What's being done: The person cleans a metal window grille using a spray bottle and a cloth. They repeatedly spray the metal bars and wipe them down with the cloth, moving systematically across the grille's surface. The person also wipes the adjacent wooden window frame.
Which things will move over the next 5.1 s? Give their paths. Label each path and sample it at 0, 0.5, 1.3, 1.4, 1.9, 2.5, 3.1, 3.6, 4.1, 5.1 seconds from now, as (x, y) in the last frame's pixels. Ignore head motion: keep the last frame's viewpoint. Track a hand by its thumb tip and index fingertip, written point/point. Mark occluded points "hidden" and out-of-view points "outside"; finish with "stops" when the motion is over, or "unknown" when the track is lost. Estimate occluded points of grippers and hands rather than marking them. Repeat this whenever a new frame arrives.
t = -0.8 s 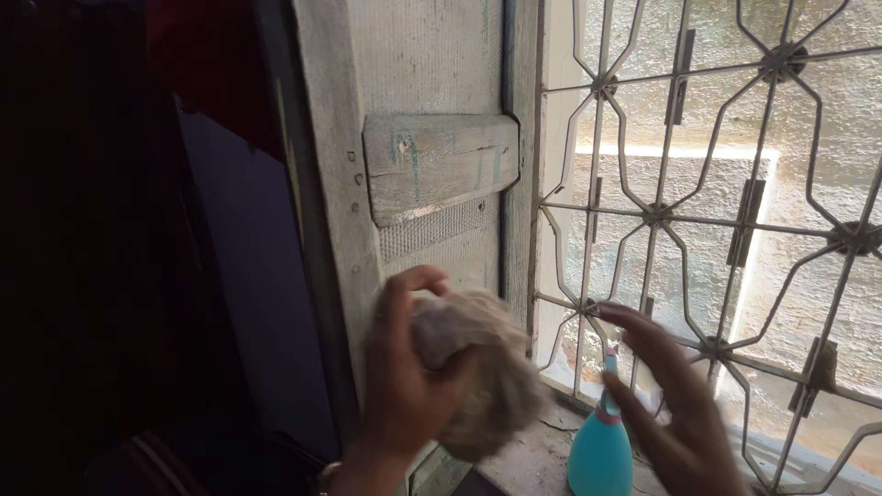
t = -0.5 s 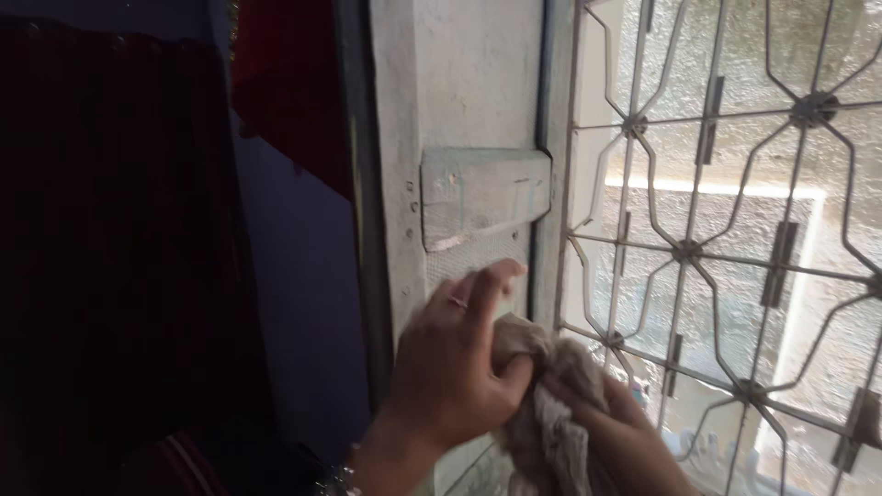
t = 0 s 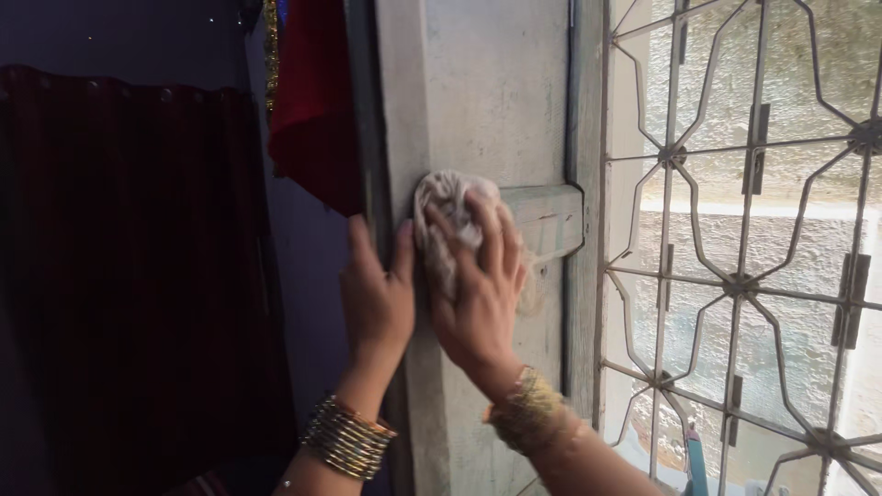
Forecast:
crumpled off-white cloth: (455, 220) (557, 213) (490, 226) (490, 229) (488, 240) (448, 274) (465, 224) (468, 219) (460, 221) (549, 213)
left hand: (411, 220)/(381, 218) (415, 222)/(403, 229) (423, 211)/(399, 213) (424, 212)/(403, 217) (422, 219)/(402, 219) (411, 222)/(388, 226) (391, 274)/(368, 247) outside outside (387, 158)/(364, 166)
right hand: (458, 268)/(453, 219) (544, 236)/(539, 199) (498, 274)/(470, 222) (496, 274)/(471, 222) (491, 294)/(472, 238) (472, 315)/(449, 280) (459, 267)/(444, 205) (471, 266)/(448, 209) (463, 267)/(441, 209) (544, 249)/(542, 188)

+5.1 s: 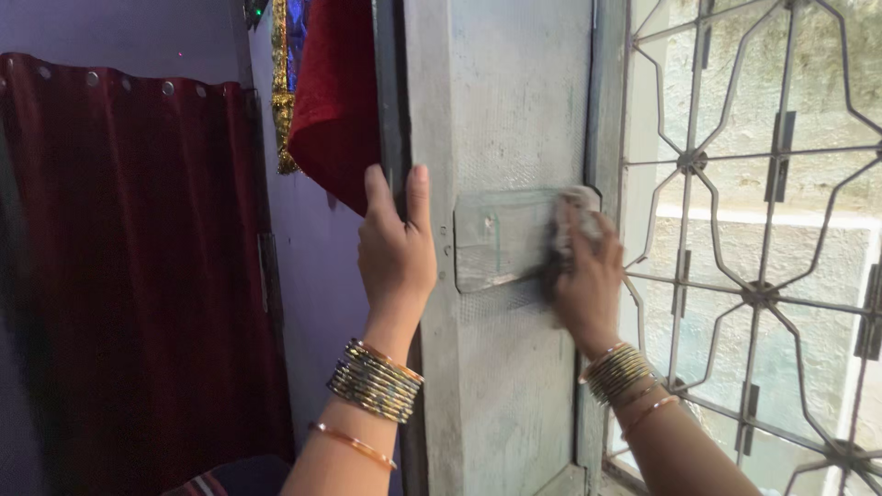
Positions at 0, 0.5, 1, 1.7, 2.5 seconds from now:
crumpled off-white cloth: (575, 225) (523, 202) (488, 163) (578, 192) (527, 205)
left hand: (421, 171)/(395, 177) (416, 179)/(403, 191) (421, 181)/(409, 195) (422, 180)/(408, 196) (420, 245)/(397, 258)
right hand: (569, 260)/(569, 199) (531, 225)/(517, 187) (502, 205)/(480, 154) (575, 223)/(566, 183) (549, 222)/(525, 179)

